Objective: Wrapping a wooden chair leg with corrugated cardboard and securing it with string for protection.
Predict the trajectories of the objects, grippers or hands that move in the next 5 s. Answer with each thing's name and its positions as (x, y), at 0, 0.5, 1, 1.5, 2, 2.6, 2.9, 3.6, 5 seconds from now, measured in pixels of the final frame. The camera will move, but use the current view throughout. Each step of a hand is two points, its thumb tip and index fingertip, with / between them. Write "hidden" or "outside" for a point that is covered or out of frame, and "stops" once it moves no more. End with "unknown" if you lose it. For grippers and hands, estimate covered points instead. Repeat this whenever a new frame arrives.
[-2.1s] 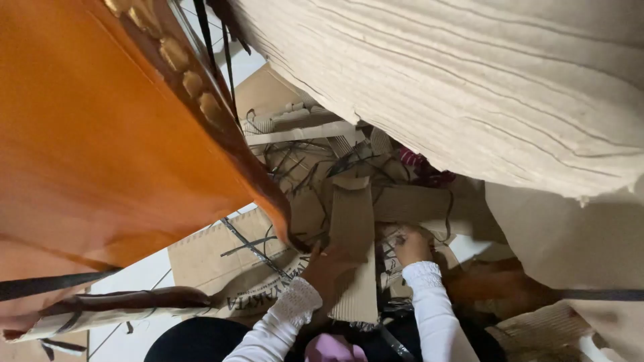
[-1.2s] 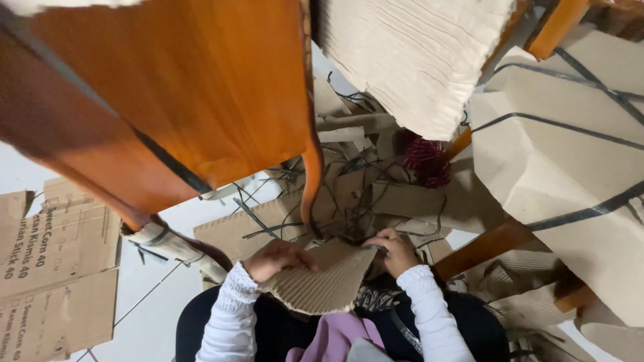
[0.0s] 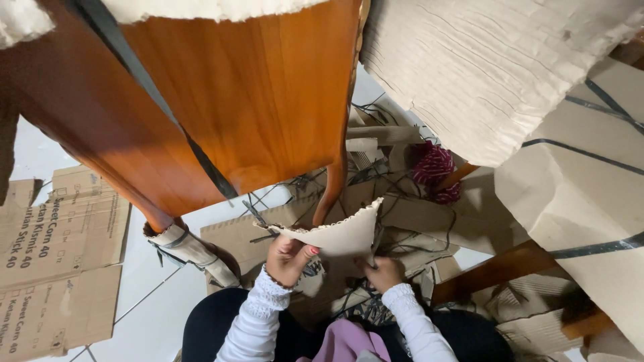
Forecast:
corrugated cardboard piece: (337, 241) (335, 204) (326, 191) (331, 188) (329, 192) (333, 190) (330, 187) (333, 183) (330, 176)
black string piece: (370, 262) (362, 235) (353, 213) (348, 211) (377, 214) (354, 198) (336, 197) (297, 196) (329, 196)
left hand: (318, 249)/(314, 231) (322, 217)/(317, 202) (320, 204)/(318, 187) (327, 204)/(316, 178) (328, 203)/(327, 189) (320, 191)/(328, 186) (331, 188)/(333, 181) (322, 183)/(322, 180) (321, 189)/(328, 189)
right hand: (363, 264)/(367, 278) (355, 237)/(369, 209) (337, 208)/(356, 189) (328, 208)/(338, 190) (368, 219)/(376, 206) (327, 198)/(345, 169) (319, 189)/(324, 168) (319, 186)/(323, 172) (334, 183)/(335, 164)

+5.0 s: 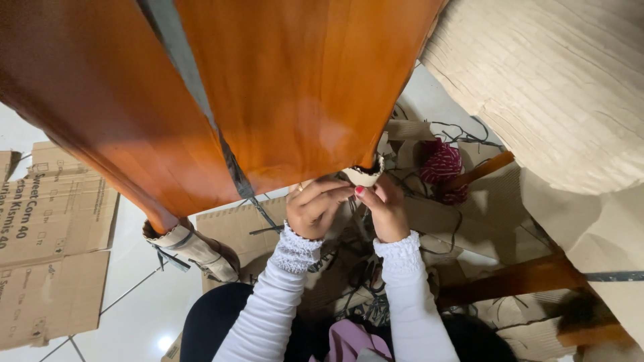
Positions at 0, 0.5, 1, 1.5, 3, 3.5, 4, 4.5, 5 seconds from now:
black string piece: (353, 199) (377, 195) (387, 180) (371, 194) (368, 191) (362, 189) (357, 195) (350, 195) (361, 184)
left hand: (346, 191)/(353, 191) (367, 187)/(372, 188) (377, 185)/(379, 181) (372, 190)/(377, 189) (361, 196)/(363, 196) (362, 196)/(358, 194) (351, 192)/(349, 196) (350, 205)/(347, 197) (343, 191)/(320, 198)
right hand: (359, 185)/(359, 163) (366, 182)/(365, 170) (380, 191)/(379, 187) (380, 198)/(378, 187) (366, 196)/(361, 195) (367, 187)/(362, 190) (360, 195)/(356, 187) (366, 201)/(354, 193) (391, 171)/(396, 181)

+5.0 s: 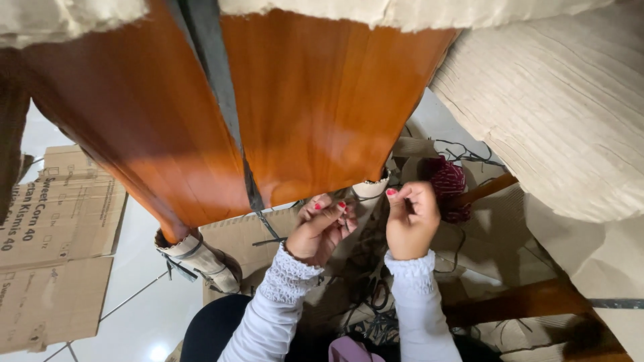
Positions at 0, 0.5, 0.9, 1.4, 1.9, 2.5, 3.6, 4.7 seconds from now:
left hand: (346, 205)/(324, 211) (351, 207)/(352, 198) (359, 203)/(363, 204) (346, 200)/(344, 206) (372, 211)/(369, 216) (368, 203)/(372, 205) (353, 199)/(356, 202) (355, 208)/(349, 194)
right hand: (393, 187)/(399, 197) (381, 190)/(387, 192) (381, 190)/(390, 181) (388, 195)/(392, 199) (396, 199)/(393, 205) (386, 210)/(382, 206) (359, 211)/(365, 207) (368, 208)/(363, 204)

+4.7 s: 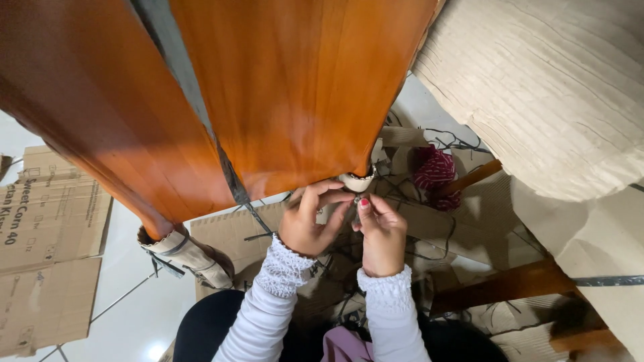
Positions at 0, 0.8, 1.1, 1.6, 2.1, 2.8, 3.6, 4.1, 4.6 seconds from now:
black string piece: (357, 198) (351, 197) (341, 184) stops
black string piece: hidden hidden hidden hidden hidden (317, 261) (361, 251) (394, 221) hidden
left hand: (349, 200)/(342, 185) (339, 190)/(328, 203) (323, 180)/(316, 190) (308, 298)/(299, 287) (313, 270)/(312, 273) (323, 262)/(326, 254) (326, 233)/(334, 235) (339, 227)/(322, 207) (323, 203)/(315, 193)
right hand: (362, 199)/(357, 195) (363, 201)/(374, 191) (375, 195)/(390, 195) (343, 300)/(340, 298) (301, 269)/(301, 267) (326, 304)/(327, 305) (398, 267)/(398, 261) (409, 238)/(410, 232) (350, 209)/(345, 205)

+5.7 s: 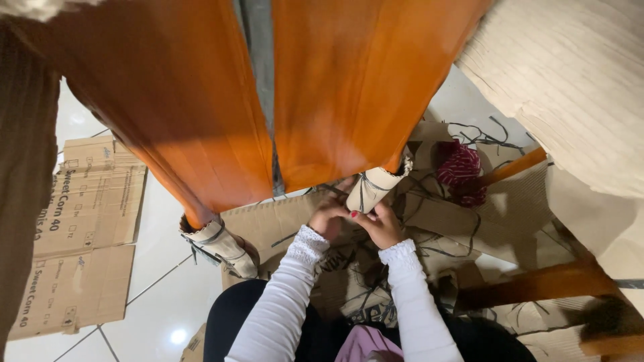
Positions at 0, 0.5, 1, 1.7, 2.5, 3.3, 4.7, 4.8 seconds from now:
black string piece: (334, 191) (314, 220) (321, 232) (354, 234) (368, 233) (355, 230) (348, 230) (350, 228)
left hand: (360, 217)/(363, 197) (332, 204)/(335, 195) (333, 220)/(334, 213) (348, 230)/(349, 229) (364, 236)/(367, 234) (356, 220)/(357, 218) (336, 215)/(338, 219) (334, 213)/(337, 217)
right hand: (349, 213)/(356, 191) (349, 215)/(366, 199) (352, 211)/(367, 210) (368, 225)/(369, 218) (366, 242)/(365, 240) (362, 233)/(360, 234) (359, 234)/(360, 233) (362, 231)/(365, 231)

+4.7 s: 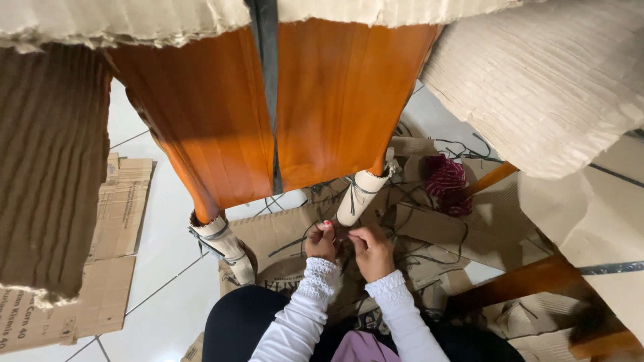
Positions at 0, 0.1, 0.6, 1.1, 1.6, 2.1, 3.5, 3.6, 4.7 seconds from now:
black string piece: (341, 233) (343, 231) (344, 223) (346, 221) (353, 221) (345, 227) stops
left hand: (329, 221)/(332, 224) (328, 218)/(331, 223) (326, 217)/(329, 222) (342, 221)/(337, 220) (350, 222)/(346, 223) (347, 226)/(350, 225) (341, 223)/(337, 225) (340, 222)/(336, 225) (341, 230)/(329, 223)
right hand: (351, 234)/(352, 233) (354, 232)/(356, 231) (355, 221)/(359, 220) (355, 220)/(358, 220) (356, 227)/(363, 227) (349, 226)/(350, 222) stops

